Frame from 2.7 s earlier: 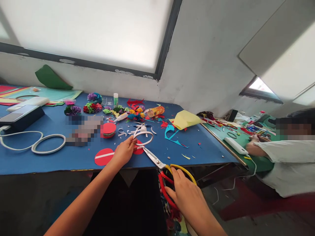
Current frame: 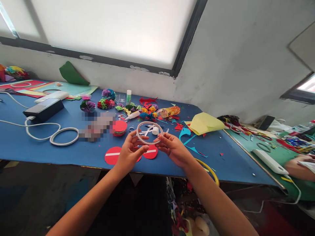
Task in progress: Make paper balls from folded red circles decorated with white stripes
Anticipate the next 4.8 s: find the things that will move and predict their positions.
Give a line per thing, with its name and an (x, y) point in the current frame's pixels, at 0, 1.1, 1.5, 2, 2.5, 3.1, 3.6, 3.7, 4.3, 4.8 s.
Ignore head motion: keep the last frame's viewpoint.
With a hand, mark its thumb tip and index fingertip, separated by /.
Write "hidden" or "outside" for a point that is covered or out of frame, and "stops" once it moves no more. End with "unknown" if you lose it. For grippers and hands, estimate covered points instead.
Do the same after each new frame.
thin white tape roll: (150, 132) (149, 135) (150, 134) (135, 131) (125, 145) (123, 142) (118, 140) (121, 138) (128, 145) (129, 147)
left hand: (148, 145)/(141, 131) (150, 145)/(139, 129) (146, 144)/(139, 129) (118, 146)/(119, 145) (110, 154)/(112, 154) (113, 156)/(114, 148) (110, 152)/(110, 146) (111, 151)/(110, 149) (112, 154)/(115, 153) (113, 155)/(115, 155)
right hand: (158, 135)/(158, 138) (154, 139)/(156, 141) (155, 138)/(156, 140) (141, 139)/(143, 137) (132, 153)/(132, 150) (130, 150)/(131, 148) (123, 150)/(126, 148) (127, 148)/(128, 147) (135, 152)/(136, 151) (136, 152)/(136, 152)

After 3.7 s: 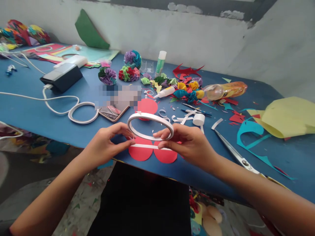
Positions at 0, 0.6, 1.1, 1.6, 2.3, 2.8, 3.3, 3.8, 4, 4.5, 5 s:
thin white tape roll: (150, 126) (159, 136) (159, 138) (159, 138) (166, 140) (184, 140) (225, 131) (211, 130) (213, 138) (212, 128) (204, 124)
left hand: (134, 141)/(132, 136) (135, 143)/(139, 142) (136, 144)/(138, 144) (135, 143)/(140, 144) (136, 143)/(141, 144) (136, 143)/(140, 144) (135, 143)/(139, 143) (135, 143)/(139, 143) (134, 143)/(139, 139) (166, 158)/(163, 142) (166, 156)/(168, 146)
right hand: (159, 143)/(160, 140) (169, 148)/(171, 147) (171, 148)/(171, 148) (172, 148)/(172, 147) (188, 142)/(171, 132) (219, 140)/(188, 132) (248, 136)/(206, 131) (217, 133)/(194, 129) (217, 135)/(195, 131) (216, 134)/(196, 129) (202, 137)/(189, 134)

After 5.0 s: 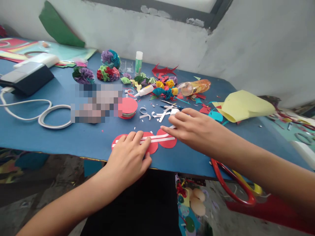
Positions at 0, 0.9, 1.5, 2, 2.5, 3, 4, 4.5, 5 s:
large scissors with red and yellow handles: (218, 163) (218, 163) (218, 163) (220, 152) (222, 153) (209, 177) (200, 174) (198, 172) (200, 171)
thin white tape roll: (175, 118) (181, 134) (180, 125) (178, 124) (176, 126) (177, 126) (179, 125) (179, 124) (180, 121)
row of three red paper circles with white stripes: (149, 142) (153, 148) stops
left hand: (147, 151)/(149, 142) (152, 152)/(163, 137) (174, 133)/(167, 125) (177, 130)/(169, 136) (175, 124)/(169, 134) (175, 121)/(170, 129) (176, 119)/(172, 127) (178, 118)/(173, 127) (177, 114)/(172, 123)
right hand: (174, 130)/(165, 128) (186, 130)/(173, 120) (191, 121)/(181, 113) (221, 160)/(225, 152) (224, 164)/(224, 159) (209, 203)/(215, 180) (197, 200)/(207, 177) (200, 191)/(205, 175) (202, 191)/(207, 175)

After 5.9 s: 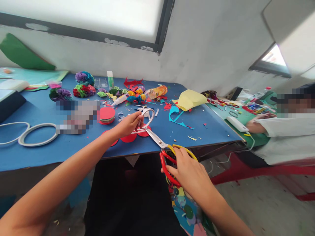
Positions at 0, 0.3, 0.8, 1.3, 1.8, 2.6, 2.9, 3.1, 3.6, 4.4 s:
large scissors with red and yellow handles: (165, 147) (166, 146) (169, 142) (175, 138) (182, 97) (149, 98) (153, 97) (151, 98) (152, 99) (154, 100)
thin white tape roll: (146, 118) (146, 116) (140, 108) (139, 109) (139, 111) (128, 112) (131, 109) stops
left hand: (146, 118)/(145, 122) (143, 113)/(141, 121) (136, 105)/(136, 113) unknown
right hand: (168, 164)/(173, 149) (169, 159)/(173, 149) (169, 160)/(170, 146) (174, 153)/(176, 144) (160, 116)/(168, 112) (135, 112)/(142, 110) stops

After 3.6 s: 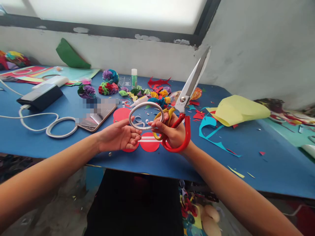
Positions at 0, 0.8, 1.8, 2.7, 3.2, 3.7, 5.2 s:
large scissors with red and yellow handles: (181, 105) (184, 106) (181, 108) (166, 119) (162, 122) (160, 122) (154, 136)
thin white tape roll: (146, 115) (148, 114) (143, 120) (140, 135) (141, 135) (142, 135) (169, 136)
left hand: (135, 119)/(142, 134) (134, 115)/(138, 129) (132, 136)/(133, 137) (126, 143)/(127, 149) unknown
right hand: (156, 121)/(166, 119) (156, 120)/(167, 120) (153, 127)/(164, 124) (146, 139)/(157, 135) (147, 141)/(158, 137) (150, 138)/(158, 134) (176, 136)/(164, 130)

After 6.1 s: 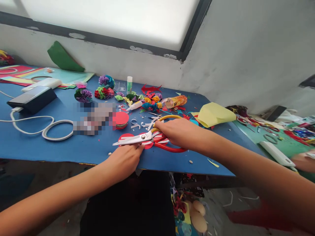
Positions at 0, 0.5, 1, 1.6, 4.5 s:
large scissors with red and yellow handles: (149, 136) (159, 133) (164, 136) (161, 139) (189, 133)
thin white tape roll: (161, 136) (169, 134) (176, 135) hidden hidden
left hand: (137, 154)/(145, 147) (160, 174)/(155, 147) (163, 179)/(156, 147) (174, 173)/(162, 144) (94, 114)/(98, 105)
right hand: (165, 130)/(162, 131) (178, 134)/(171, 133) (183, 127)/(175, 129) (175, 129)/(171, 131) unknown

